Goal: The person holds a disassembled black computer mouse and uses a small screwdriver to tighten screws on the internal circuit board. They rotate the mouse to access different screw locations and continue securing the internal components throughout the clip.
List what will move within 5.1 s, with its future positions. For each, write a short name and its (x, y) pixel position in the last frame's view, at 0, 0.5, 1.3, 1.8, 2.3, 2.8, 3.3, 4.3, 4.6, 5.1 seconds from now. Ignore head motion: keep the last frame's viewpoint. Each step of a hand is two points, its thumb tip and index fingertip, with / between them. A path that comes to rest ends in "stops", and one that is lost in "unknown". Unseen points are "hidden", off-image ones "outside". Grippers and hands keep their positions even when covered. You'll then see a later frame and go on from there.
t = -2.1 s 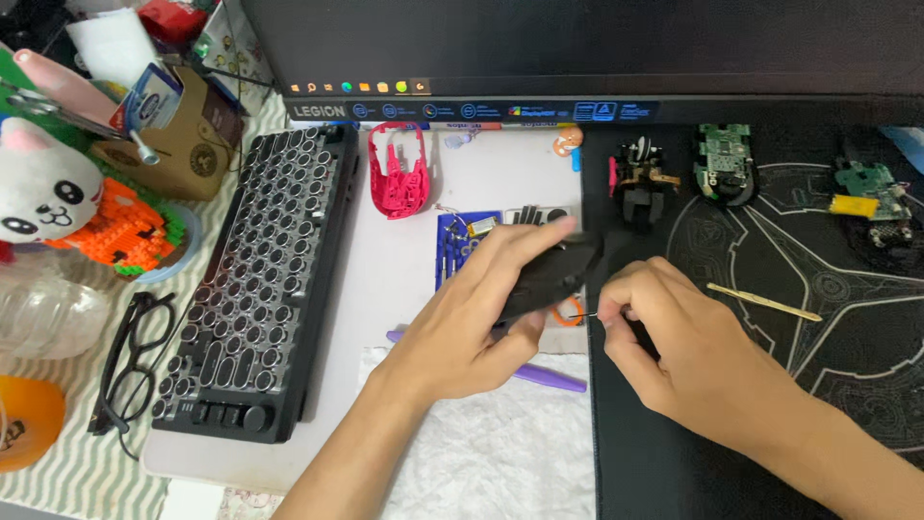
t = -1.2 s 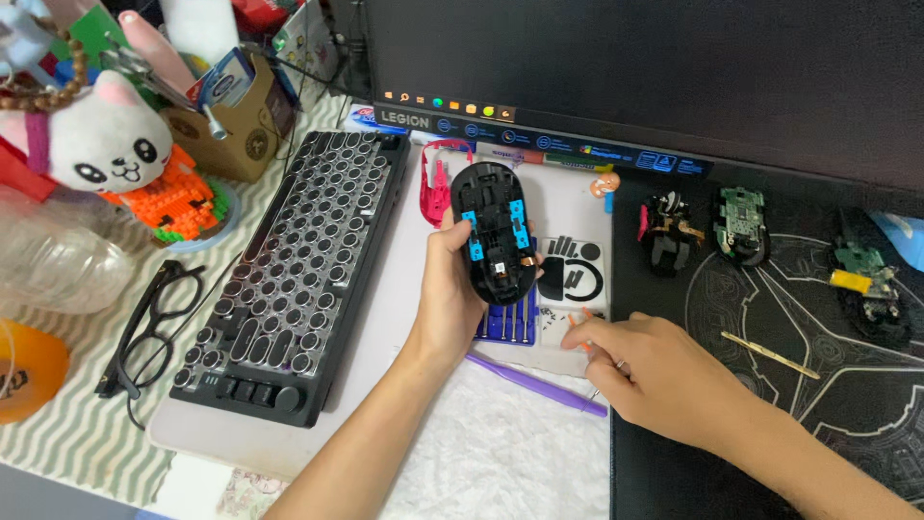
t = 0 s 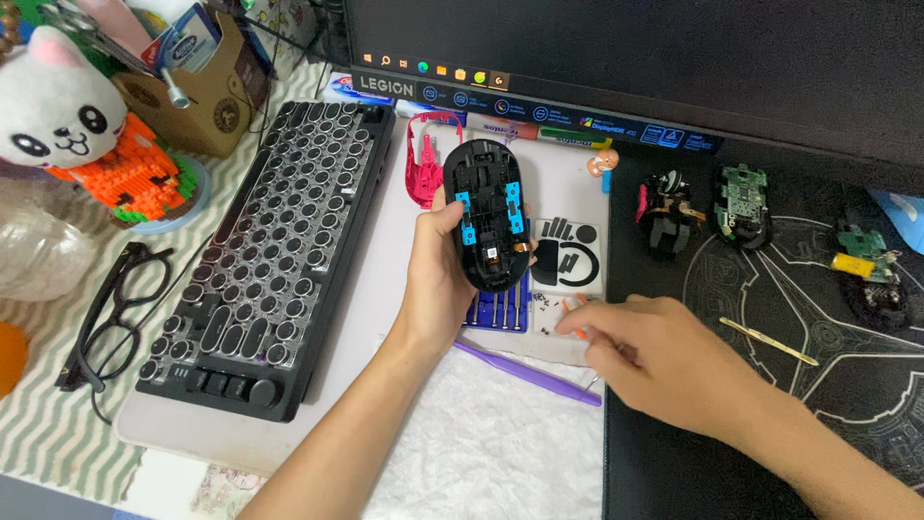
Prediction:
black computer mouse shell: (488, 215) (487, 216) (519, 240) (560, 266) (565, 273) (560, 275) (595, 257) (588, 283) (611, 332) (621, 355)
small silver screwdriver: (593, 381) (589, 369) (646, 380) hidden hidden hidden (699, 379) stops
left hand: (457, 208)/(486, 179) (456, 207)/(489, 181) (473, 198)/(551, 202) (521, 224)/(580, 220) (543, 232)/(568, 226) (535, 225)/(581, 248) (596, 281)/(605, 194) (551, 235)/(585, 241) (588, 255)/(645, 294) (613, 292)/(613, 318)
right hand: (591, 345)/(556, 338) (592, 330)/(559, 315) (648, 382)/(627, 357) (595, 289)/(603, 231) (580, 307)/(599, 251) (574, 311)/(596, 237) (630, 298)/(614, 265) (675, 292)/(666, 250) (711, 264)/(670, 259) (707, 334)/(665, 335)

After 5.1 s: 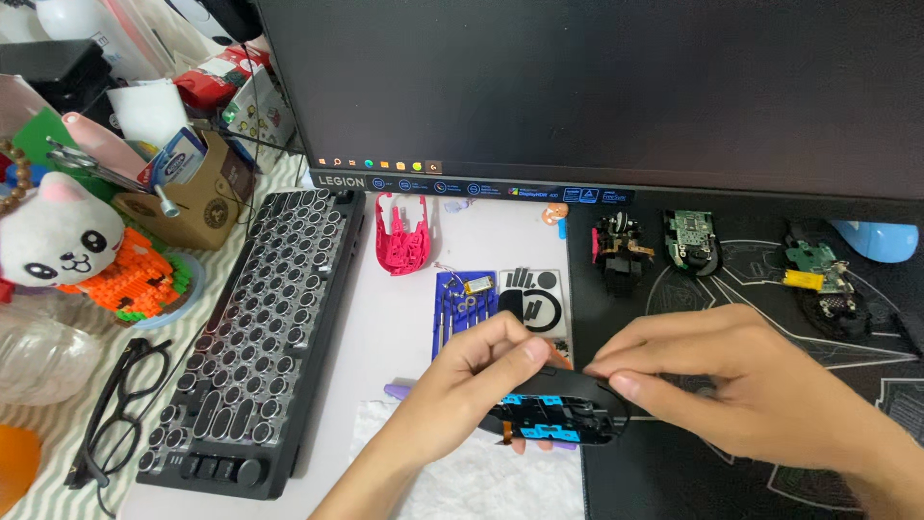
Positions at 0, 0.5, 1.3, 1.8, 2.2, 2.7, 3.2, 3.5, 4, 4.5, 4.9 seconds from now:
black computer mouse shell: (556, 407) (546, 402) (532, 373) (511, 327) (506, 328) (501, 322) (497, 320) (495, 321) (496, 319) (514, 332) (526, 344)
small silver screwdriver: (644, 419) (644, 419) (644, 419) (651, 386) (587, 358) (555, 352) (499, 349) (486, 356) (483, 345) (501, 352) hidden
left hand: (545, 348)/(552, 371) (515, 319)/(535, 370) (502, 301)/(539, 352) (463, 288)/(536, 279) (454, 284)/(537, 287) (447, 283)/(545, 293) (440, 284)/(528, 283) (444, 283)/(530, 283) (443, 285)/(523, 284) (465, 293)/(536, 296) (486, 296)/(554, 318)
right hand: (620, 382)/(592, 384) (614, 392)/(585, 376) (625, 352)/(598, 339) (659, 408)/(648, 399) (605, 362)/(587, 348) (569, 348)/(565, 329) (501, 353)/(499, 346) (491, 356)/(492, 349) (485, 358)/(493, 344) (537, 344)/(516, 358) (537, 359)/(521, 377)

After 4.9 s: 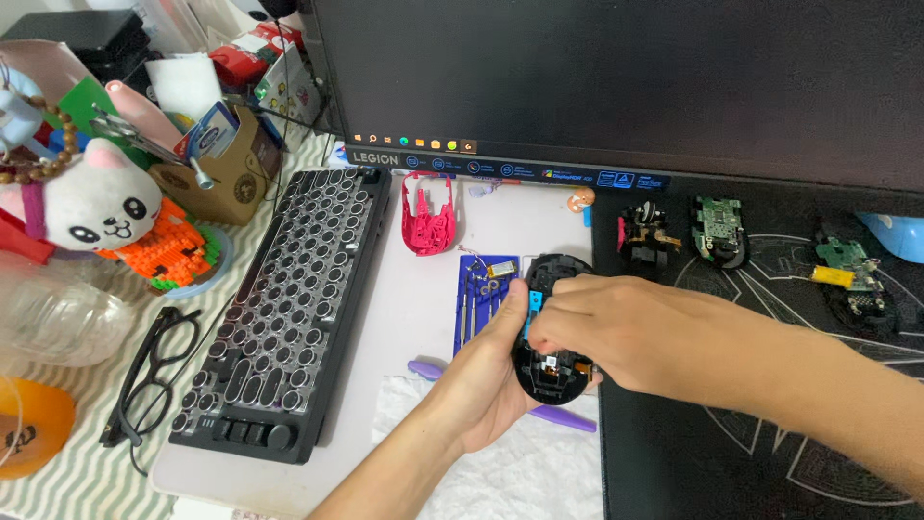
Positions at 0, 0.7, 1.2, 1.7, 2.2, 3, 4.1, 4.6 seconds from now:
black computer mouse shell: (556, 328) (543, 319) (539, 318) (537, 315) (533, 313) (555, 306) (474, 270) (515, 300)
small silver screwdriver: hidden hidden hidden hidden (540, 326) (659, 362) (537, 336) (599, 351)
left hand: (519, 278)/(585, 303) (509, 275)/(505, 265) (507, 276)/(550, 284) (504, 274)/(540, 300) (504, 273)/(557, 281) (570, 323)/(582, 266) (434, 245)/(488, 230) (477, 267)/(544, 260)
right hand: (568, 342)/(553, 358) (601, 347)/(580, 362) (553, 351)/(535, 355) (563, 348)/(517, 349) (553, 331)/(541, 315) (649, 375)/(651, 363) (570, 359)/(539, 366) (608, 368)/(579, 347)

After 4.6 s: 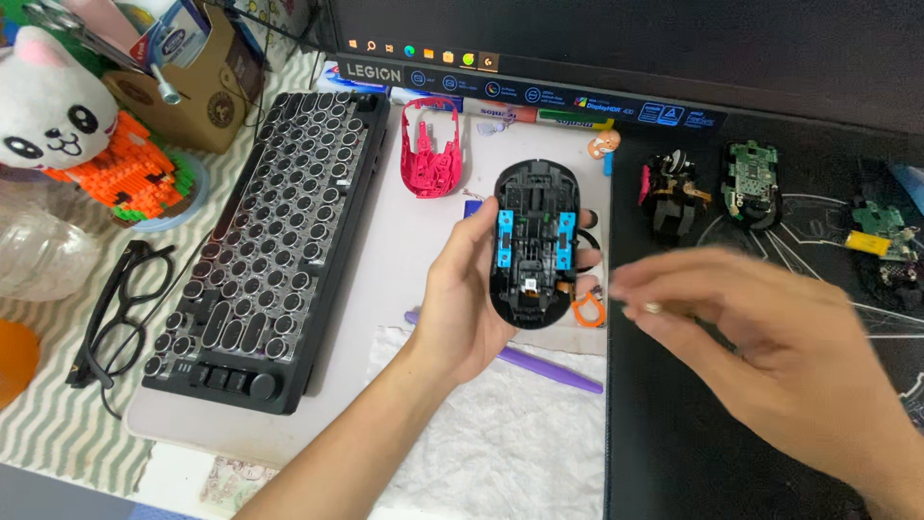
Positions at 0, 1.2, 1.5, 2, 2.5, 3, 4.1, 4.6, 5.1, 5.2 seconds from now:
black computer mouse shell: (534, 244) (569, 290) (574, 298) (569, 284) (571, 285) (554, 267) (556, 268) (553, 264) (563, 268) (557, 271)
small silver screwdriver: (635, 305) (590, 279) (586, 275) (632, 267) (605, 309) (573, 327) (574, 307) (564, 311) (581, 322) (620, 284)
left hand: (493, 204)/(570, 200) (557, 232)/(611, 261) (562, 233)/(610, 275) (548, 225)/(593, 259) (539, 224)/(587, 251) (517, 212)/(567, 225) (514, 215)/(553, 240) (506, 208)/(555, 228) (517, 216)/(546, 243) (512, 227)/(543, 248)
right hand: (640, 325)/(608, 300) (602, 286)/(608, 282) (592, 286)/(591, 283) (631, 261)/(646, 244) (593, 314)/(604, 305) (578, 366)/(579, 351) (599, 313)/(586, 302) (591, 364)/(570, 317) (611, 349)/(598, 323) (628, 337)/(613, 299)

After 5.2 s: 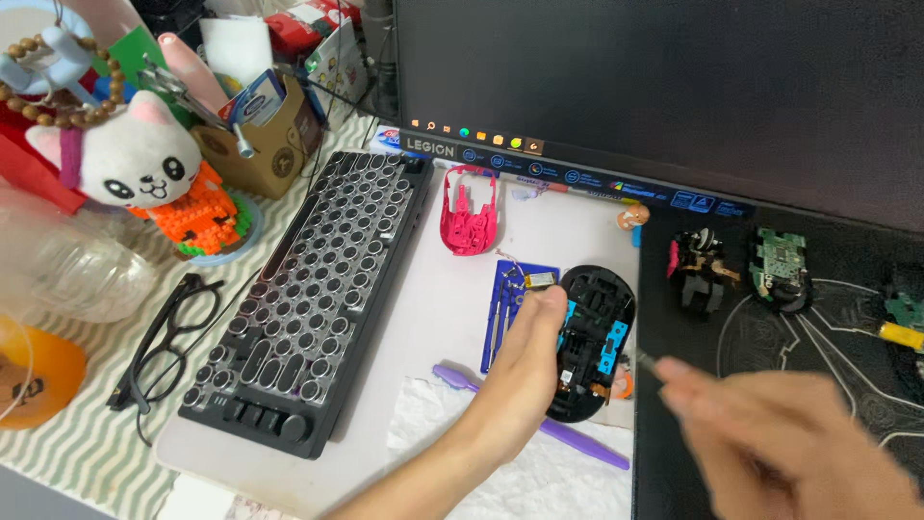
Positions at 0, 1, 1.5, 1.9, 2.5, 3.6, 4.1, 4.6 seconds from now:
small silver screwdriver: (654, 365) (655, 353) (651, 383) (651, 356) (632, 347) (633, 356) (626, 365) (625, 381)
left hand: (548, 298)/(576, 320) (561, 294)/(586, 324) (559, 293)/(608, 311) (565, 293)/(629, 338) (575, 298)/(604, 318) (571, 295)/(610, 324) (566, 293)/(598, 317) (564, 291)/(594, 312)
right hand: (660, 419)/(647, 381) (642, 357)/(655, 350) (673, 378)/(691, 364) (661, 361)/(676, 353) (648, 349)/(656, 341) (652, 360)/(649, 359) (648, 362)/(640, 366) (650, 408)/(649, 379)

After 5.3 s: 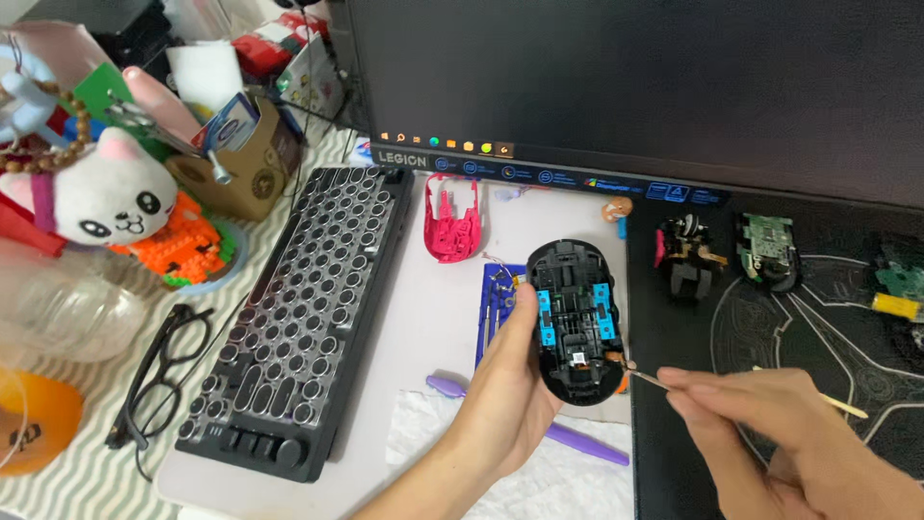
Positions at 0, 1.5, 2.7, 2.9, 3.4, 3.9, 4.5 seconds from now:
black computer mouse shell: (575, 322) (580, 333) (651, 353) (654, 360) (657, 380) (655, 394) (673, 389)
small silver screwdriver: (653, 380) (619, 418) (778, 350) (766, 351) (752, 367) (753, 375) (771, 376)
left hand: (527, 289)/(592, 289) (524, 300)/(613, 308) (650, 401)/(641, 300) (655, 416)/(653, 320) (657, 408)/(676, 367) (673, 457)/(681, 361) (680, 460)/(684, 353)
right hand: (682, 392)/(679, 375) (631, 408)/(608, 384) (770, 354)/(743, 337) (726, 363)/(703, 348) (712, 380)/(724, 411) (718, 387)/(711, 412) (719, 381)/(722, 407)

